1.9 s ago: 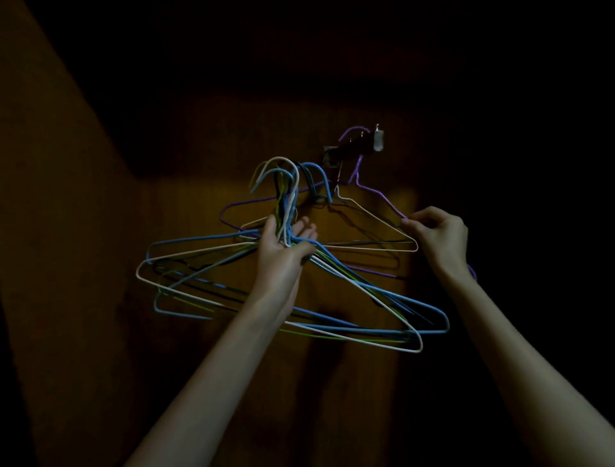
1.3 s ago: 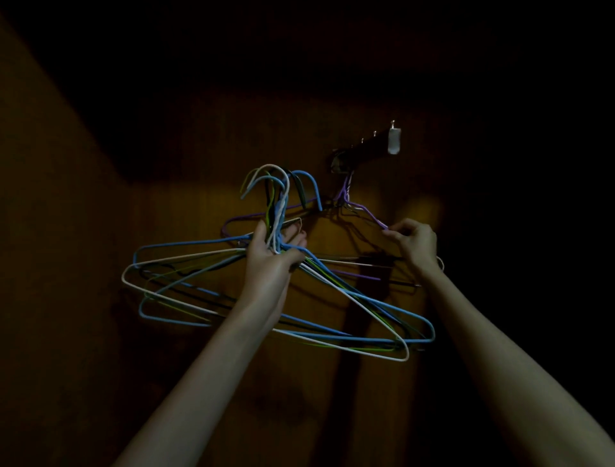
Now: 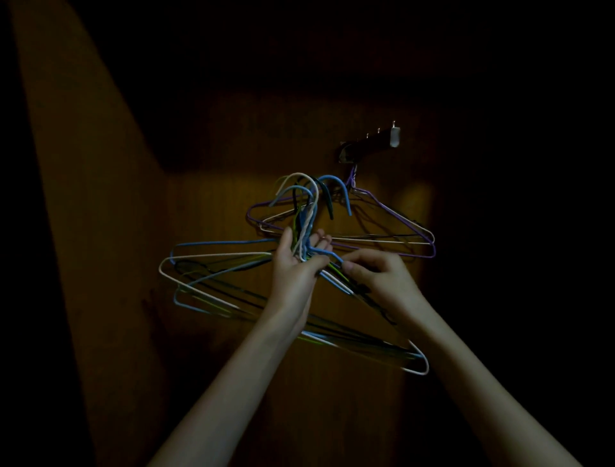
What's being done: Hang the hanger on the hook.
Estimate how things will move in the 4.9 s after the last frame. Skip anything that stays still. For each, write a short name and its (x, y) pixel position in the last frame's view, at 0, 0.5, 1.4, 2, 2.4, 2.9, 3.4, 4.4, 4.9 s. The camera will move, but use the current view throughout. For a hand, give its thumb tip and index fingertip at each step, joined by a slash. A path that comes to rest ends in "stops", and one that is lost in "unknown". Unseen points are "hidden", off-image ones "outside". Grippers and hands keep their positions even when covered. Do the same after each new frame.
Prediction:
blue hanger: (303, 291) (345, 298) (398, 377) (397, 313) (360, 309) (355, 266) (368, 217) (342, 217) (346, 218)
thin dark green wire hanger: (300, 299) (314, 317) (347, 365) (327, 363) (332, 344) (327, 306) (313, 275) (312, 253) (315, 267)
black hanger: (298, 304) (312, 323) (344, 370) (324, 368) (330, 346) (325, 307) (309, 277) (308, 255) (312, 268)
lime green wire hanger: (296, 306) (309, 326) (338, 375) (319, 373) (328, 351) (322, 312) (308, 282) (308, 258) (310, 273)
light blue hanger: (303, 305) (320, 326) (349, 379) (332, 377) (339, 353) (331, 313) (318, 282) (316, 260) (317, 272)
white hanger: (295, 304) (307, 326) (335, 375) (316, 373) (327, 352) (319, 311) (305, 279) (305, 256) (307, 270)
left hand: (325, 259)/(290, 221) (343, 270)/(308, 224) (393, 311)/(379, 244) (362, 312)/(342, 244) (372, 289)/(342, 231) (361, 262)/(328, 215) (343, 236)/(310, 198) (338, 221)/(318, 186) (339, 229)/(313, 197)
right hand: (341, 262)/(335, 263) (389, 260)/(380, 255) (397, 297)/(390, 289) (393, 257)/(395, 263) (372, 266)/(379, 257) (440, 271)/(444, 270) (432, 220)/(434, 221) (392, 215)/(395, 215) (367, 229)/(363, 227)

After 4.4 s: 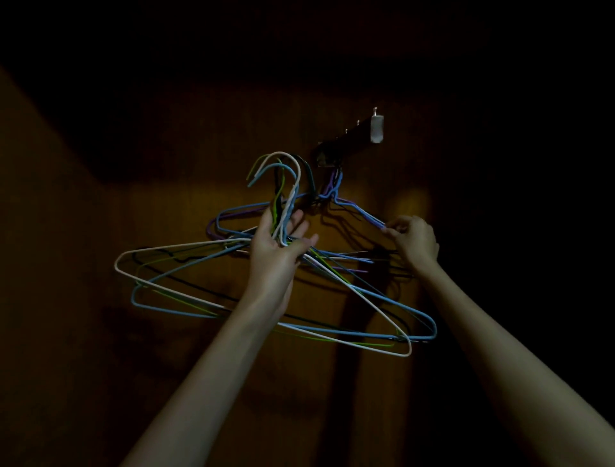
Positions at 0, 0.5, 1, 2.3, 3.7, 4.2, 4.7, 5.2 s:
thin dark green wire hanger: (279, 284) (280, 306) (278, 353) (356, 409) outside outside (325, 391) (360, 283)
black hanger: (274, 287) (277, 306) (263, 357) (293, 445) outside outside (269, 429) (273, 365)
lime green wire hanger: (273, 292) (275, 312) (259, 366) (294, 452) outside outside (268, 437) (273, 370)
light blue hanger: (283, 294) (285, 311) (271, 365) (312, 458) outside outside (285, 438) (287, 371)
white hanger: (269, 289) (271, 309) (255, 364) (291, 451) outside outside (263, 432) (268, 367)
left hand: (312, 241)/(286, 196) (311, 254)/(279, 211) (305, 294)/(268, 238) (353, 362)/(307, 272) (324, 432)/(280, 314) (359, 410)/(317, 303) (326, 347)/(284, 260) (322, 292)/(281, 227)
right hand: (383, 227)/(387, 227) (349, 250)/(344, 249) (331, 287)/(325, 295) (449, 330)/(443, 351) (372, 390)/(385, 384) (366, 323)/(375, 343) (415, 370)/(423, 360) (456, 274)/(461, 273)

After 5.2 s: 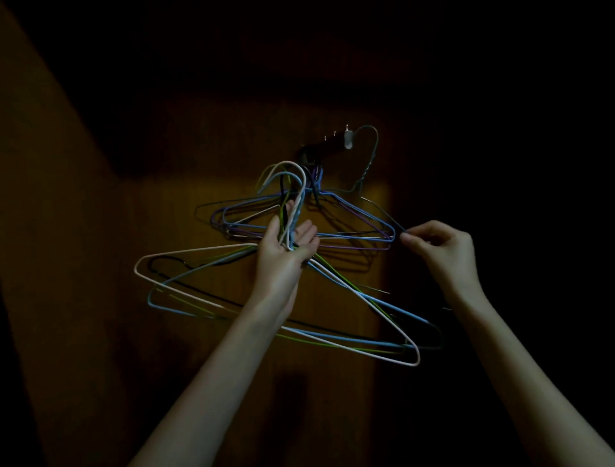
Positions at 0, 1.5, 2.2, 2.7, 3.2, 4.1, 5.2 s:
thin dark green wire hanger: (338, 241) (312, 223) stops
black hanger: (283, 297) (276, 272) (269, 293) (268, 303) (301, 293) (370, 311) (327, 298)
lime green wire hanger: (283, 299) (275, 277) (263, 304) (259, 320) (268, 323) (274, 344) (289, 333)
light blue hanger: (292, 299) (281, 276) (272, 299) (269, 319) (278, 324) (285, 346) (302, 335)
white hanger: (280, 298) (272, 275) (258, 299) (254, 320) (264, 324) (269, 345) (288, 336)
left hand: (314, 246)/(284, 206) (298, 235)/(269, 205) (292, 250)/(270, 216) (290, 267)/(270, 229) (301, 274)/(282, 229) (322, 285)/(302, 234) (330, 283)/(310, 235)
right hand: (398, 235)/(401, 234) (348, 213)/(353, 201) (288, 271)/(289, 263) (306, 263)/(300, 269) (318, 257)/(315, 251) (349, 268)/(348, 259) (324, 255)/(337, 257)

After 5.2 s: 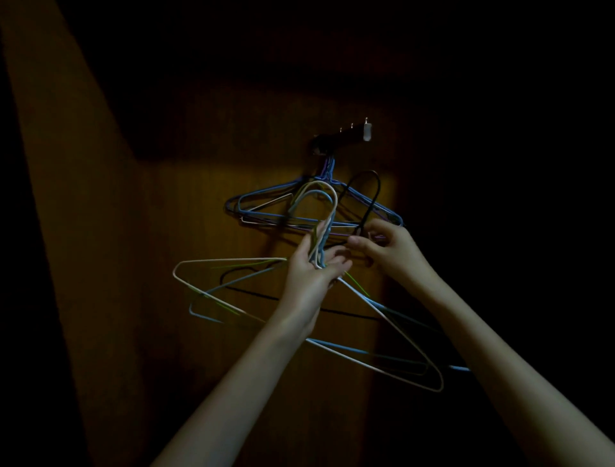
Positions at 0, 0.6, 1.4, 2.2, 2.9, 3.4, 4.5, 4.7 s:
black hanger: (346, 279) (360, 241) (334, 201) (318, 208) stops
lime green wire hanger: (310, 310) (313, 282) (299, 248) (296, 244) (283, 264) (319, 246) (331, 207) (330, 205)
light blue hanger: (322, 312) (325, 285) (309, 245) (305, 242) (292, 261) (282, 281) (299, 247) (296, 242)
white hanger: (309, 313) (311, 284) (295, 245) (293, 241) (279, 260) (264, 280) (281, 246) (279, 241)
left hand: (349, 266)/(330, 222) (349, 240)/(332, 202) (330, 209)/(308, 176) (320, 211)/(307, 178) (309, 221)/(294, 186) (302, 235)/(286, 201) (316, 204)/(298, 173) (316, 199)/(302, 168)
right hand: (343, 240)/(354, 242) (396, 239)/(399, 238) (363, 183)/(364, 182) (348, 196)/(352, 192) (314, 233)/(311, 230) (357, 219)/(352, 214) (364, 181)/(359, 178) (359, 180)/(355, 177)

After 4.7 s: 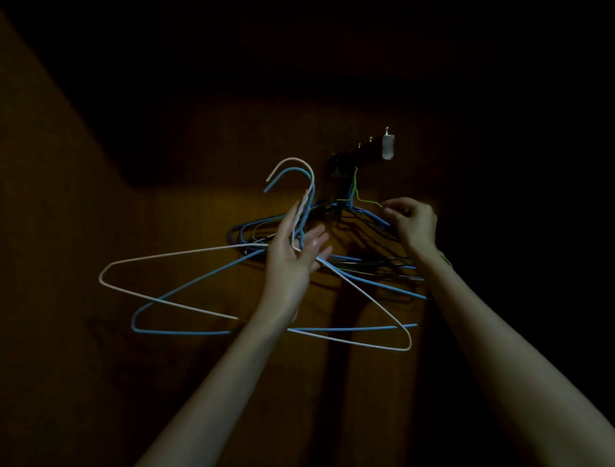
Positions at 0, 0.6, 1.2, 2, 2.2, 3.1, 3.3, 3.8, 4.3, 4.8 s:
lime green wire hanger: (350, 238) (339, 242) stops
light blue hanger: (291, 295) (284, 300) (296, 325) (342, 312) (366, 286) (356, 235) (357, 236) (353, 239) (348, 240) (348, 240)
white hanger: (267, 293) (260, 300) (265, 329) (276, 371) (274, 358) (287, 290) (290, 285) (287, 290) (276, 302) (312, 312)
left hand: (320, 237)/(301, 196) (309, 243)/(291, 207) (311, 267)/(295, 229) (335, 307)/(309, 242) (333, 292)/(298, 230) (331, 246)/(303, 194) (333, 243)/(306, 192) (327, 246)/(302, 196) (324, 251)/(295, 199) (320, 270)/(308, 226)
right hand: (388, 207)/(383, 202) (382, 221)/(372, 214) (333, 295)/(328, 292) (377, 298)/(374, 297) (408, 268)/(406, 263) (387, 208)/(385, 204) (387, 211)/(384, 209) (381, 219)/(383, 214) (368, 251)/(366, 250) (406, 287)/(401, 280)

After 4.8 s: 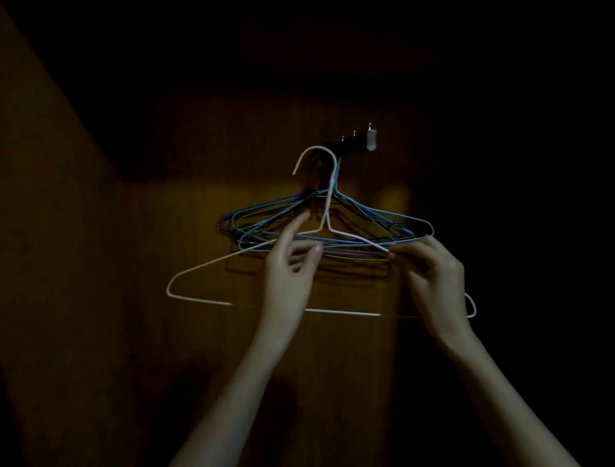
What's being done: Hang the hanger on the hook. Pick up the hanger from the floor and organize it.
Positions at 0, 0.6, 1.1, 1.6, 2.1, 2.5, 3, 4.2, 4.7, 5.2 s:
white hanger: (322, 274) (358, 228) (352, 220) (334, 219) (332, 221) (328, 224) (308, 231) hidden hidden hidden
left hand: (321, 245)/(309, 208) (334, 213)/(327, 188) (332, 209)/(319, 185) (313, 213)/(305, 188) (311, 224)/(301, 195) (317, 235)/(318, 215) (511, 389)/(521, 347) outside outside outside
right hand: (389, 256)/(385, 250) (421, 218)/(418, 213) (401, 206)/(399, 205) (373, 206)/(367, 202) (374, 214)/(370, 207) (381, 241)/(387, 216) outside unknown

